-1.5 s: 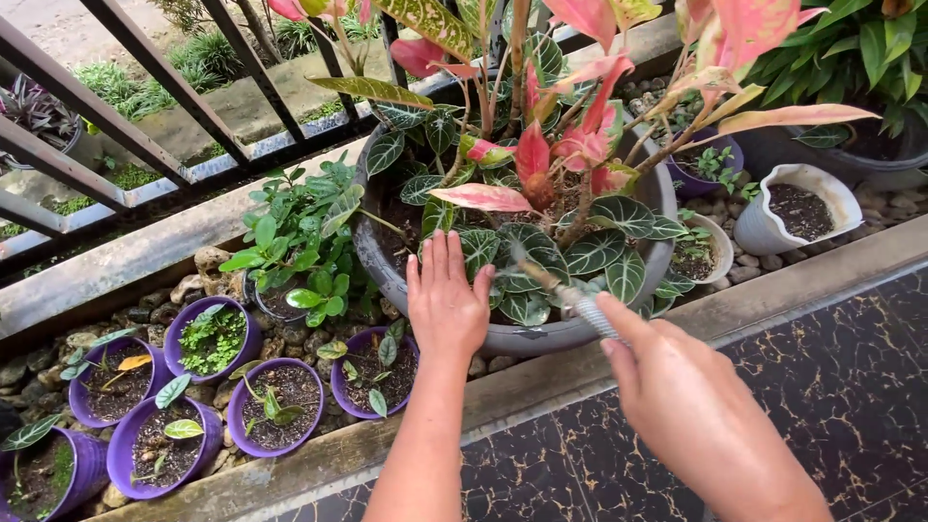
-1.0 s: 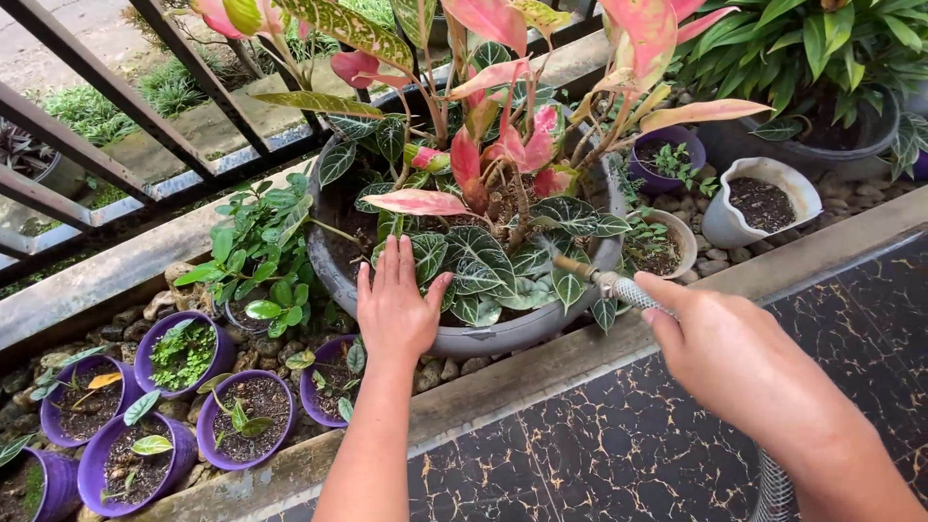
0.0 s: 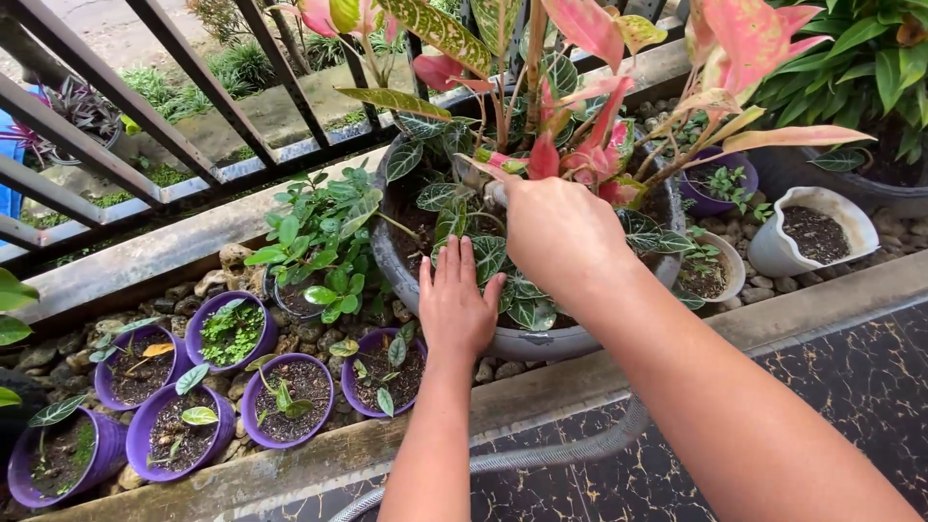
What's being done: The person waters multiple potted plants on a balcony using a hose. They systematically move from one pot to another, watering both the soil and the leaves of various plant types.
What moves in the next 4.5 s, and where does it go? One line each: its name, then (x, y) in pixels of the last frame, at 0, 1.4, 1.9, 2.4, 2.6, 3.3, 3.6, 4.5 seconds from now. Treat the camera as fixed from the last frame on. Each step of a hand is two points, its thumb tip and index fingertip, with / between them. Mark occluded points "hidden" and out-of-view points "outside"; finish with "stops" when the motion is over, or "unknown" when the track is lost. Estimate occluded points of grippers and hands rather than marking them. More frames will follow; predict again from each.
gray braided hose with brass nozzle: (493, 190) (525, 141) (501, 164) (469, 207) (458, 186) (394, 217) (402, 213) (667, 241)
left hand: (505, 274)/(466, 239) (508, 274)/(466, 238) (503, 272)/(460, 238) (492, 270)/(451, 244) (490, 267)/(453, 244) (364, 198)/(368, 229) (366, 206)/(326, 233) (493, 271)/(446, 252)
right hand: (531, 212)/(511, 191) (558, 163)/(556, 145) (537, 187)/(519, 169) (507, 224)/(492, 213) (498, 210)/(483, 190) (437, 238)/(420, 218) (441, 238)/(424, 212) (719, 294)/(703, 248)

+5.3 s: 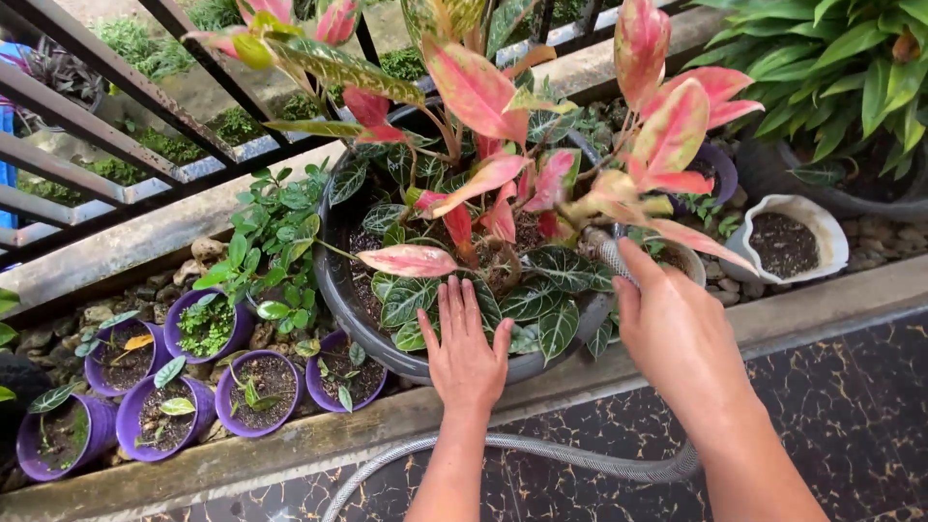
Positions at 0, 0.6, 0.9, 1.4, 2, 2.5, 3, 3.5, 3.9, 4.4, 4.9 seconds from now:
gray braided hose with brass nozzle: (609, 249) (633, 291) (568, 370) (586, 376) (585, 369) (580, 307) (579, 293) (610, 295) (596, 321) (475, 339) (470, 363)
left hand: (511, 323)/(467, 283) (510, 317)/(466, 279) (504, 316)/(469, 276) (511, 341)/(510, 327) (535, 321)/(519, 335) (526, 317)/(517, 329) (525, 332)/(515, 309) (520, 314)/(507, 322) (472, 311)/(442, 276) (474, 322)/(434, 300) (426, 313)/(423, 294)
right hand: (623, 289)/(624, 245) (657, 332)/(659, 291) (604, 418)/(595, 368) (623, 424)/(614, 374) (624, 414)/(614, 365) (620, 341)/(600, 306) (612, 324)/(597, 290) (646, 339)/(630, 300) (634, 371)/(617, 330) (515, 375)/(495, 327) (514, 404)/(495, 362)

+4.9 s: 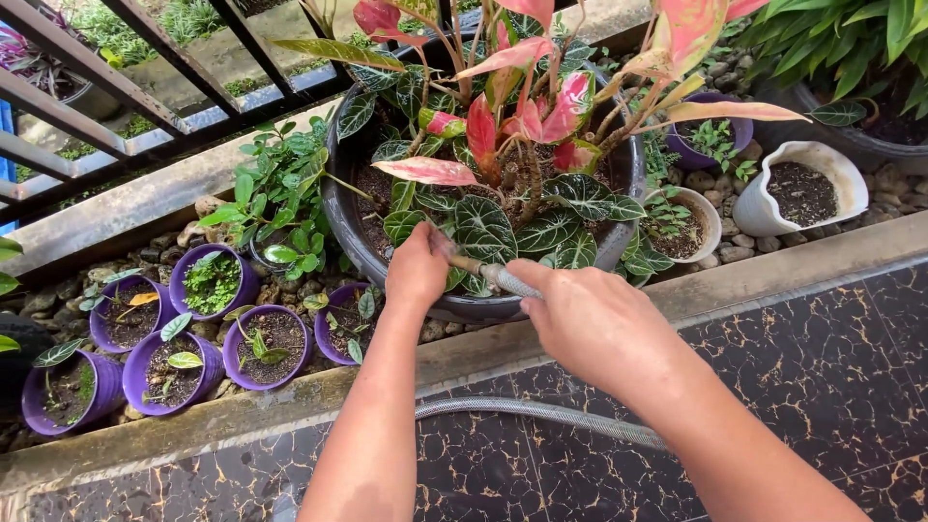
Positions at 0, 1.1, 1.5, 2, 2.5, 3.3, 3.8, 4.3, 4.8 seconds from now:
gray braided hose with brass nozzle: (492, 273) (392, 197) (564, 234) (667, 251) (695, 284) (697, 250) (713, 256) (696, 228) (691, 218)
left hand: (439, 249)/(434, 233) (393, 230)/(349, 211) (496, 261)/(448, 220) (609, 276)/(606, 230) (612, 244)/(635, 210) (587, 260)/(618, 212) (611, 249)/(654, 201) (625, 281)/(595, 257) (621, 251)/(596, 227)
right hand: (539, 309)/(516, 274) (427, 222)/(414, 191) (605, 260)/(595, 232) (716, 288)/(695, 255) (725, 303)/(708, 288) (716, 271)/(711, 255) (755, 276)/(721, 253) (726, 242)/(706, 225) (723, 224)/(697, 212)

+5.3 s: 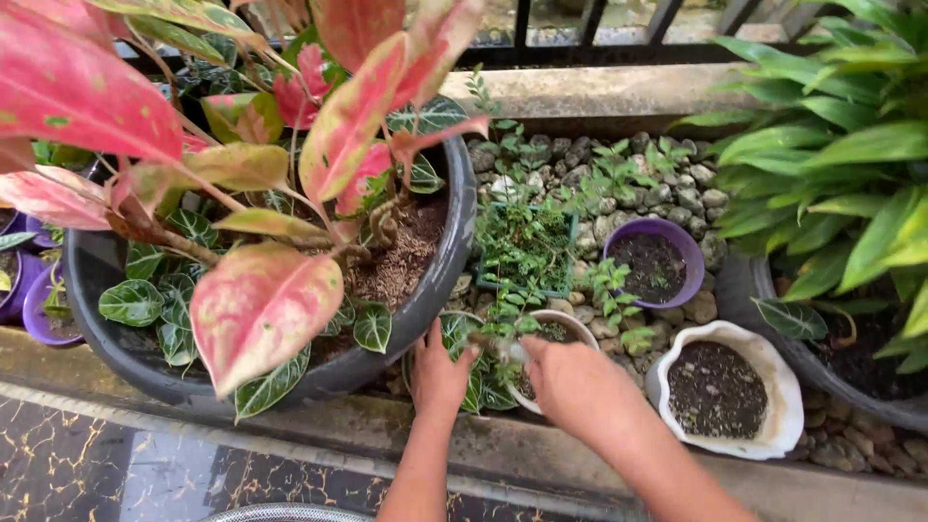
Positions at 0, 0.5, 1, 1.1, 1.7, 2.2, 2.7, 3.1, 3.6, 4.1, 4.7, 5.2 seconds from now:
gray braided hose with brass nozzle: (509, 348) (514, 404) (603, 281) (595, 283) (591, 263) (582, 262) (585, 284) (583, 272) (589, 263) (609, 275) (603, 291) (711, 275)
left hand: (473, 347)/(436, 319) (453, 362)/(428, 333) (526, 333)/(513, 306) (533, 340)/(512, 309) (526, 314)/(523, 307) (562, 302)/(544, 284) (575, 299)/(566, 293) (555, 300)/(539, 265) (543, 274)/(545, 276) (517, 296)/(527, 296) (523, 290)/(531, 291) (554, 298)/(545, 288)
right hand: (532, 364)/(522, 343) (545, 430)/(528, 399) (623, 310)/(614, 285) (626, 303)/(614, 282) (618, 278)/(601, 263) (614, 269)/(606, 293) (620, 302)/(604, 309) (619, 300)/(611, 299) (629, 289)/(616, 287) (647, 295)/(635, 298) (641, 308)/(636, 311) (730, 313)/(718, 288)

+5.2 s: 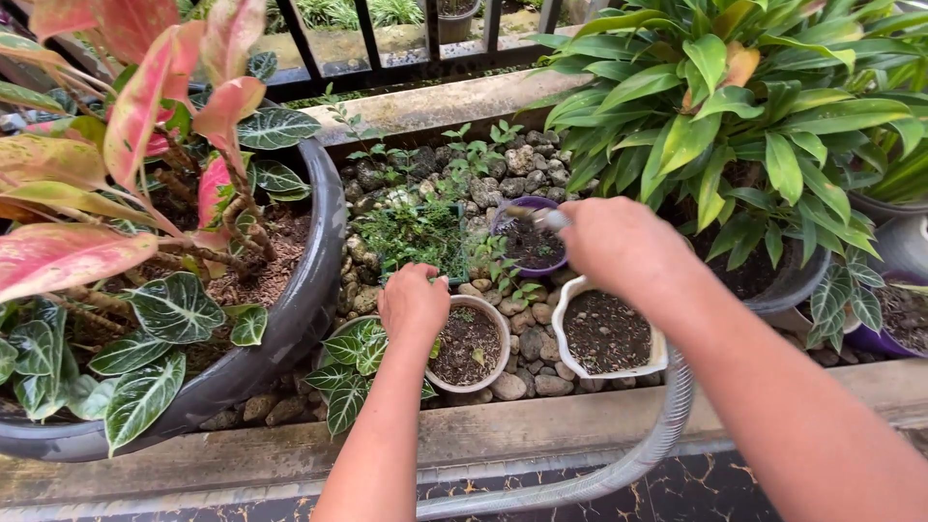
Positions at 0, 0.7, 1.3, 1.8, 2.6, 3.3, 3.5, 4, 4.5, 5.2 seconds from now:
gray braided hose with brass nozzle: (548, 219) (654, 317) (688, 338) (664, 324) (539, 340) (512, 341) (507, 338) (510, 333) (586, 255) (785, 260)
left hand: (443, 280)/(436, 274) (564, 330)/(555, 318) (583, 369)/(577, 356) (557, 377)/(551, 364) (463, 368)/(459, 352) (460, 363)/(464, 358) (453, 356)/(455, 347) (455, 363)/(456, 352) (459, 364)/(459, 353) (530, 349)/(523, 335)
right hand: (567, 245)/(560, 230) (679, 321)/(670, 319) (717, 350)/(715, 352) (688, 342)/(689, 350) (559, 345)/(561, 339) (530, 354)/(537, 351) (529, 345)/(535, 346) (532, 345)/(533, 339) (602, 268)/(595, 254) (807, 300)/(796, 273)

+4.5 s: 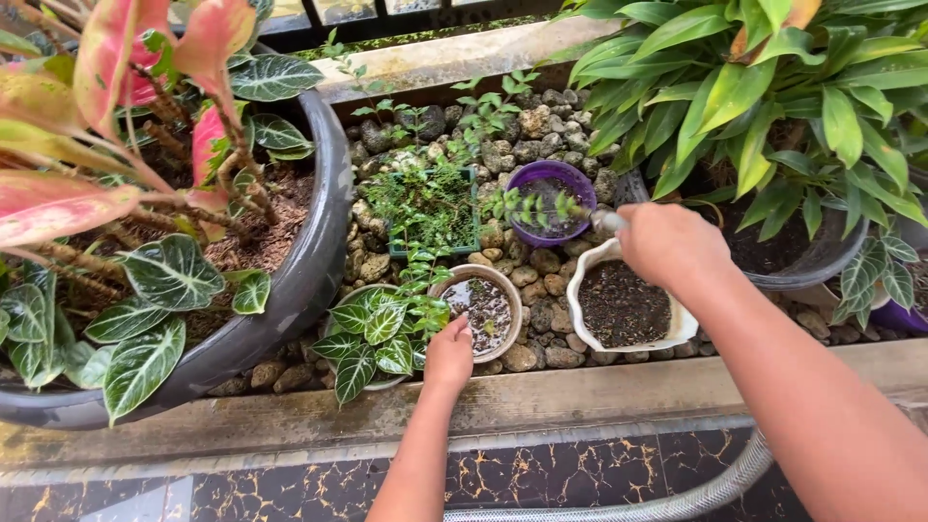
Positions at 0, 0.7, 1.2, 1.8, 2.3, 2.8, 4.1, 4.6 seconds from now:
gray braided hose with brass nozzle: (605, 220) (825, 227) outside outside outside outside outside outside
left hand: (467, 332)/(467, 321) (540, 319)/(533, 304) (599, 313)/(581, 293) (780, 194)/(736, 163) (820, 127)/(811, 66) (807, 102)/(789, 34) (787, 149)/(764, 91) (798, 163)/(775, 111)
right hand: (622, 234)/(614, 219) (848, 270)/(834, 241) outside outside outside outside outside outside

